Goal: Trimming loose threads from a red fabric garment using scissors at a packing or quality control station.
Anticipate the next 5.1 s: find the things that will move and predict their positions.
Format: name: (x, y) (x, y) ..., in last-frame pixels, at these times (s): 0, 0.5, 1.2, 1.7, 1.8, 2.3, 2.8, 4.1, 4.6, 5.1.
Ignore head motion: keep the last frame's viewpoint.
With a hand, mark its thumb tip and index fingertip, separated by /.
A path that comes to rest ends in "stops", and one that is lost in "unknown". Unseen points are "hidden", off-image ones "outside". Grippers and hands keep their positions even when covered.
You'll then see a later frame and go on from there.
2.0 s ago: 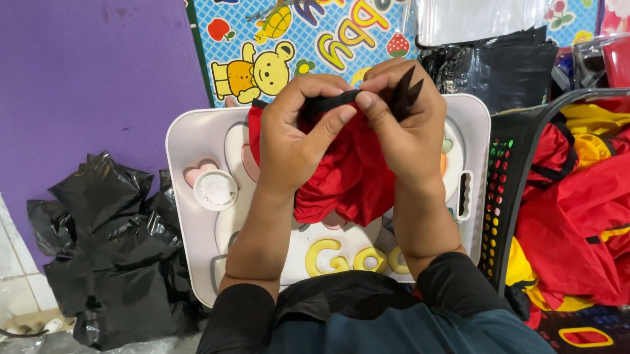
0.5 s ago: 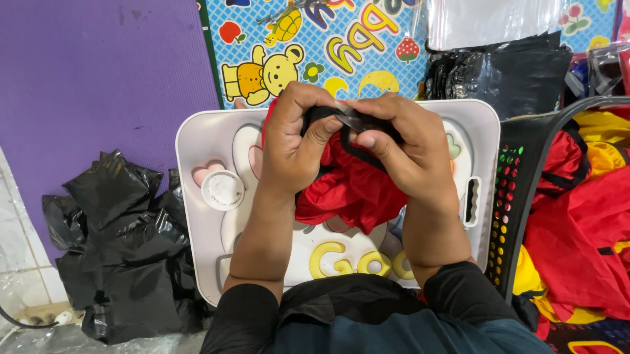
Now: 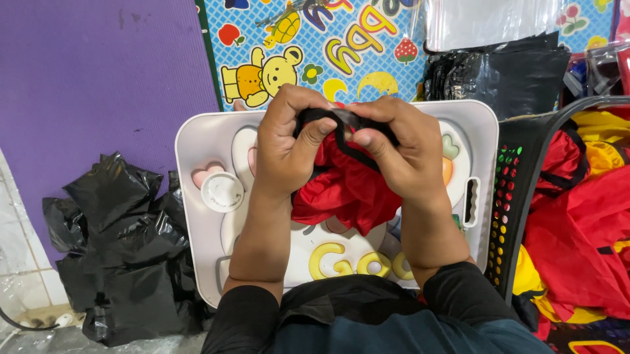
red garment with black trim: (343, 175) (343, 176) (343, 174) (344, 176) (344, 174) (346, 172) (345, 174) (353, 158) (358, 153) (361, 155)
black thread snips: (360, 122) (358, 123) (360, 125) (361, 126) (363, 123) (385, 120) (380, 123) (426, 100) (460, 83) (452, 92)
left hand: (332, 117)/(330, 107) (339, 121)/(335, 112) (338, 127)/(334, 117) (342, 130)/(335, 119) (344, 131)/(338, 120) (345, 129)/(340, 119) (346, 128)/(341, 117) (334, 126)/(329, 115) (319, 131)/(308, 135) (343, 130)/(342, 127)
right hand: (354, 133)/(350, 113) (352, 133)/(349, 107) (355, 134)/(349, 113) (357, 136)/(351, 114) (359, 133)/(355, 111) (375, 128)/(368, 106) (370, 132)/(364, 109) (395, 107)/(394, 101) (421, 99)/(428, 81) (406, 101)/(412, 84)

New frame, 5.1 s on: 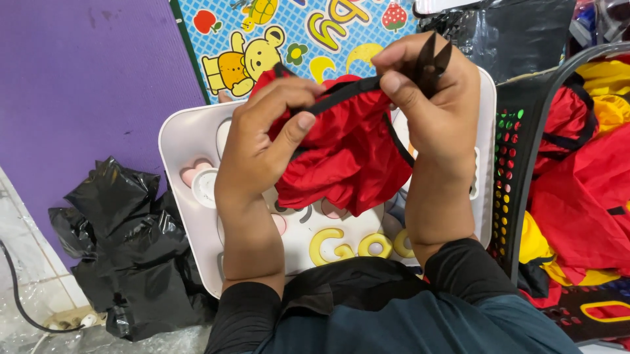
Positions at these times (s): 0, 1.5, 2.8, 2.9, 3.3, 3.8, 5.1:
red garment with black trim: (340, 144) (340, 148) (290, 150) (293, 159) (292, 165) (287, 169) (308, 151)
black thread snips: (431, 67) (391, 102) (372, 128) (382, 131) (380, 138) (356, 140) (370, 140)
left hand: (316, 119)/(316, 116) (307, 136)/(306, 126) (257, 167)/(259, 172) (250, 167)/(255, 176) (236, 160)/(239, 172) (253, 170)/(250, 170) (278, 171)/(261, 172)
right hand: (383, 81)/(388, 62) (378, 113)/(367, 101) (352, 145)/(350, 139) (363, 146)/(362, 141) (361, 151)/(359, 149) (336, 156)/(332, 154) (348, 127)/(347, 124)

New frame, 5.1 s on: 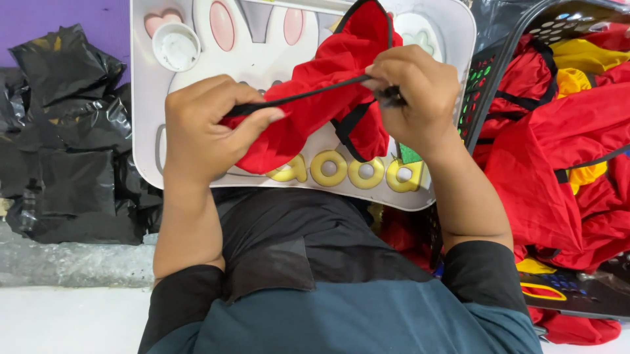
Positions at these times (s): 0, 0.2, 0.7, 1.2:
red garment with black trim: (320, 93) (322, 97) (299, 81) (297, 73)
black thread snips: (393, 96) (420, 74) (387, 101) (414, 78)
left hand: (279, 110)/(260, 108) (242, 159)/(252, 121) (202, 68)/(220, 76) (237, 120)/(147, 46)
right hand: (369, 76)/(374, 71) (392, 60)/(396, 56) (372, 65)/(389, 64) (401, 48)/(418, 48)

